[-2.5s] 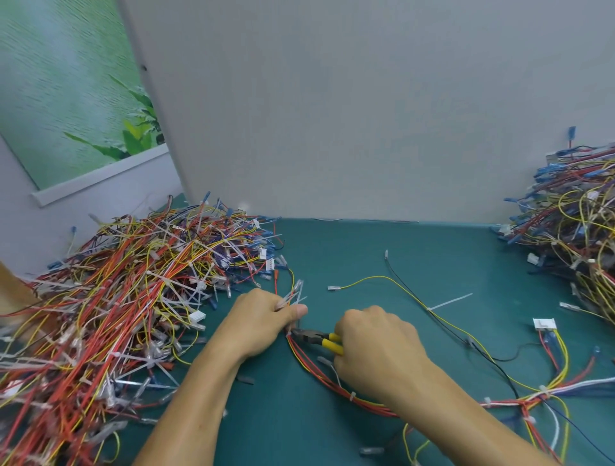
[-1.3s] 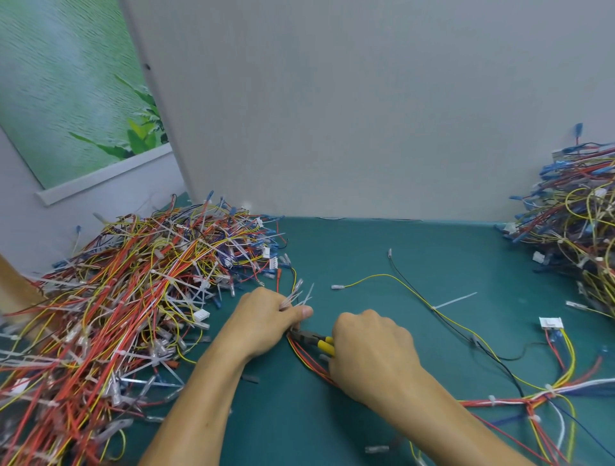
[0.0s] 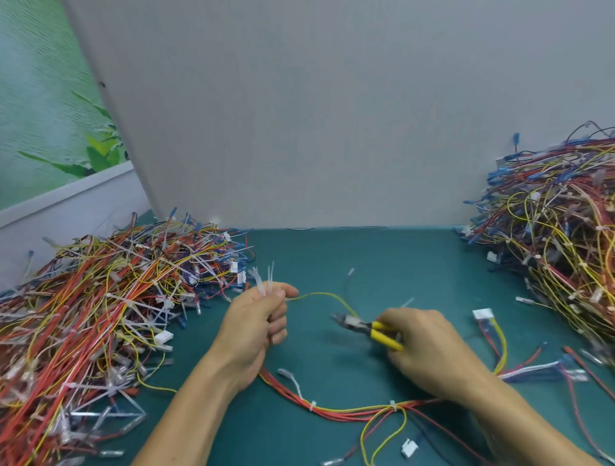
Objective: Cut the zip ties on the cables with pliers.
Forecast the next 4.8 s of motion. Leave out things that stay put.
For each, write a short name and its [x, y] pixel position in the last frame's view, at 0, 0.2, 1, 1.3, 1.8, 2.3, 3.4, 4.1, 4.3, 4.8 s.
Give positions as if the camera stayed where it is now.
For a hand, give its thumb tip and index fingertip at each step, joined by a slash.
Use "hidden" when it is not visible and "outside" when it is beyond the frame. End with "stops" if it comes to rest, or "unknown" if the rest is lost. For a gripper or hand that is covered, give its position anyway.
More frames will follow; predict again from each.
yellow-handled cutting pliers: [376, 331] [347, 364] [363, 393] [388, 347] [376, 358] [371, 359] [389, 322] [387, 316] [391, 300] [447, 266]
multicolored cable bundle: [375, 412] [358, 422] [359, 427] [364, 427] [363, 428] [364, 427] [367, 333] [365, 325] [366, 308] [362, 332]
bunch of white zip tie ends: [263, 282] [280, 292] [324, 331] [317, 324] [313, 323] [313, 322] [336, 324] [334, 447] stops
left hand: [282, 293]/[293, 295] [305, 303]/[309, 295] [335, 349]/[330, 359] [328, 338]/[322, 350] [328, 337]/[318, 349] [327, 337]/[318, 349] [336, 332]/[343, 350] [324, 329]/[317, 361] [309, 311]/[321, 343] [278, 312]/[264, 316]
right hand: [391, 344]/[380, 332] [360, 364]/[339, 354] [373, 395]/[364, 386] [392, 344]/[373, 328] [384, 349]/[378, 343] [385, 352]/[386, 357] [391, 318]/[395, 316] [395, 312]/[389, 306] [409, 317]/[395, 305] [430, 272]/[457, 284]

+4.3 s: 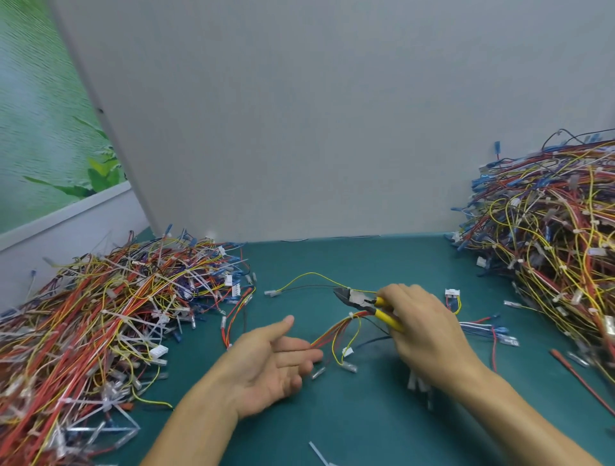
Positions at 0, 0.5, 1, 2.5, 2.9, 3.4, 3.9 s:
yellow-handled cutting pliers: [379, 308] [429, 273] [411, 324] [462, 249] [465, 243] [476, 244] [435, 247]
multicolored cable bundle: [354, 316] [349, 340] [350, 357] [354, 276] [354, 271] [364, 279] [372, 283]
left hand: [298, 322]/[311, 352] [268, 323]/[254, 327] [286, 324]/[282, 306] [273, 255]/[278, 251] [273, 253]/[281, 247] [293, 271]/[296, 270] [378, 306]/[388, 273]
right hand: [396, 324]/[382, 313] [414, 279]/[439, 290] [396, 324]/[425, 323] [423, 246]/[429, 242] [428, 237]/[430, 237] [433, 238]/[438, 240] [396, 254]/[401, 258]

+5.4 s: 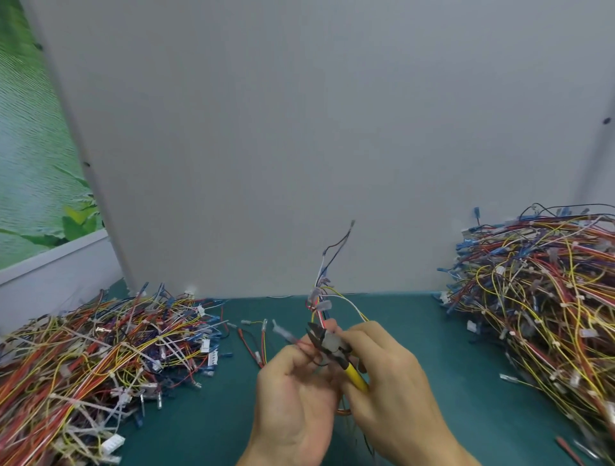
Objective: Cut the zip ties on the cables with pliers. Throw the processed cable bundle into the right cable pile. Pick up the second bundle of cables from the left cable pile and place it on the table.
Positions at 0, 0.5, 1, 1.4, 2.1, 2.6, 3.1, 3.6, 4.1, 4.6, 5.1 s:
yellow-handled cutting pliers: [350, 368] [392, 341] [459, 235] outside outside [389, 375] [377, 416] stops
multicolored cable bundle: [323, 331] [368, 373] [427, 292] outside outside hidden hidden hidden hidden hidden hidden
multicolored cable bundle: hidden hidden hidden hidden hidden hidden hidden hidden [202, 328] [147, 284] [148, 278]
left hand: [326, 354]/[348, 327] [307, 333]/[335, 332] [299, 373]/[296, 354] [306, 380]/[299, 357] [308, 383]/[302, 362] [300, 383]/[295, 366] [219, 343]/[213, 330] [145, 358]/[160, 338] [203, 338]/[210, 333] [133, 298]/[136, 292] [167, 258]/[174, 262]
right hand: [338, 374]/[327, 348] [380, 346]/[380, 326] [436, 220]/[441, 232] outside outside [367, 378]/[376, 349] [353, 387]/[374, 425] [354, 387]/[369, 422] unknown

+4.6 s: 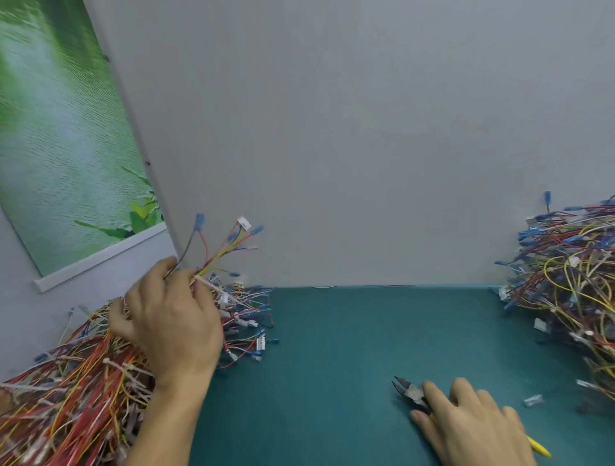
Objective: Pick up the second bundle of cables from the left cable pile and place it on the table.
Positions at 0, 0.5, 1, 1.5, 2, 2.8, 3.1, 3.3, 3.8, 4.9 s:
yellow-handled cutting pliers: [430, 409] [430, 409] [446, 378] [375, 342] [401, 323] [420, 313] [419, 307] [424, 300] [469, 278] [585, 249]
multicolored cable bundle: [202, 271] [203, 264] [321, 346] [332, 332] [331, 323] [318, 328] [324, 339] [327, 328] [354, 317] [429, 290]
left hand: [190, 283]/[193, 278] [219, 246]/[225, 250] [351, 323]/[351, 320] [349, 323]/[356, 308] [327, 335]/[303, 308] [276, 355]/[275, 363] [292, 388]/[297, 373] [283, 397]/[293, 384] [284, 395]/[298, 374] [273, 328]/[294, 316]
right hand: [402, 404]/[427, 434] [396, 402]/[417, 376] [401, 377]/[408, 384] [339, 313]/[340, 321] [377, 287]/[375, 289] [399, 284]/[400, 285] [400, 274]/[404, 274] [406, 268]/[409, 268] [448, 249]/[449, 248] outside

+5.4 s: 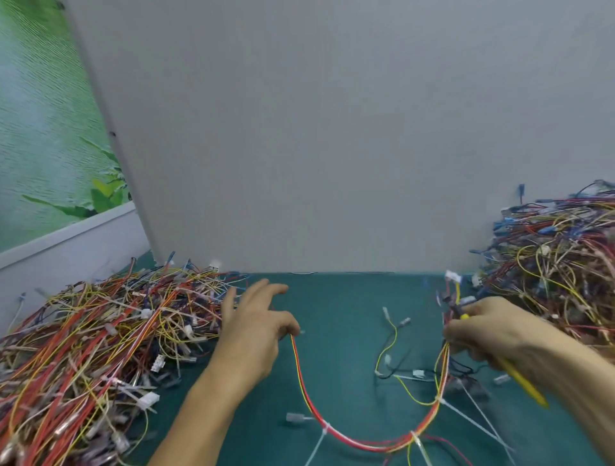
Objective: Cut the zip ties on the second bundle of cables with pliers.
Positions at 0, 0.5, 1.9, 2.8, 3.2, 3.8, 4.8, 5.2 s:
yellow-handled cutting pliers: [485, 341] [505, 320] [404, 381] [442, 388] [452, 347] [444, 387] [466, 365] [474, 370]
multicolored cable bundle: [394, 445] [393, 438] [369, 454] [376, 431] [378, 430] [378, 448] [376, 426] [377, 432]
left hand: [287, 329]/[300, 331] [277, 333]/[284, 321] [350, 353]/[352, 345] [342, 345]/[351, 340] [348, 354]/[353, 361] [350, 361]/[335, 364] [291, 330]/[298, 320] [291, 344]/[294, 328]
right hand: [450, 344]/[451, 349] [464, 298]/[484, 323] [368, 387]/[385, 387] [403, 366]/[407, 370] [424, 333]/[437, 327] [413, 370]/[432, 365] [434, 358]/[444, 355] [441, 368]/[454, 366]

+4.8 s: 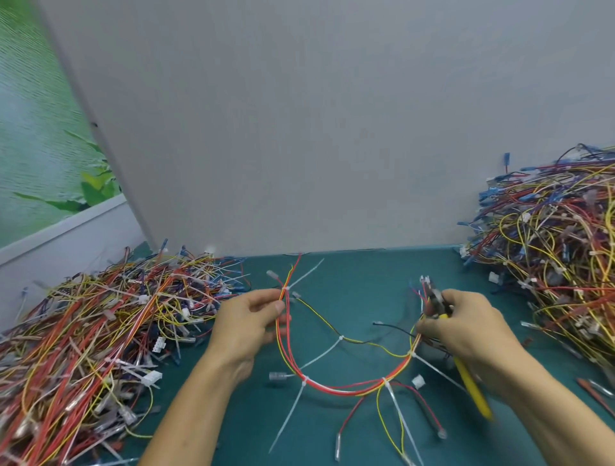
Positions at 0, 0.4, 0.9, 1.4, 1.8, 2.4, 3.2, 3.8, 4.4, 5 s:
yellow-handled cutting pliers: [449, 330] [456, 334] [465, 338] [452, 358] [451, 360] [488, 333] [470, 333] [425, 342] [442, 319] [414, 355]
multicolored cable bundle: [365, 389] [366, 395] [370, 396] [349, 395] [347, 394] [357, 391] [360, 356] [356, 353] [350, 361] [356, 359]
left hand: [283, 307]/[288, 297] [283, 320]/[286, 305] [300, 347]/[285, 344] [278, 334]/[280, 318] [277, 329]/[291, 313] [305, 317]/[306, 301] [342, 356]/[370, 349] [345, 350]/[364, 350] [339, 350]/[357, 350] [394, 362]/[391, 341]
right hand: [419, 326]/[428, 322] [426, 334]/[438, 332] [435, 339]/[449, 341] [418, 365]/[437, 362] [416, 367]/[435, 365] [456, 340]/[459, 340] [449, 343]/[441, 338] [395, 344]/[407, 339] [423, 316]/[419, 317] [388, 349]/[394, 345]

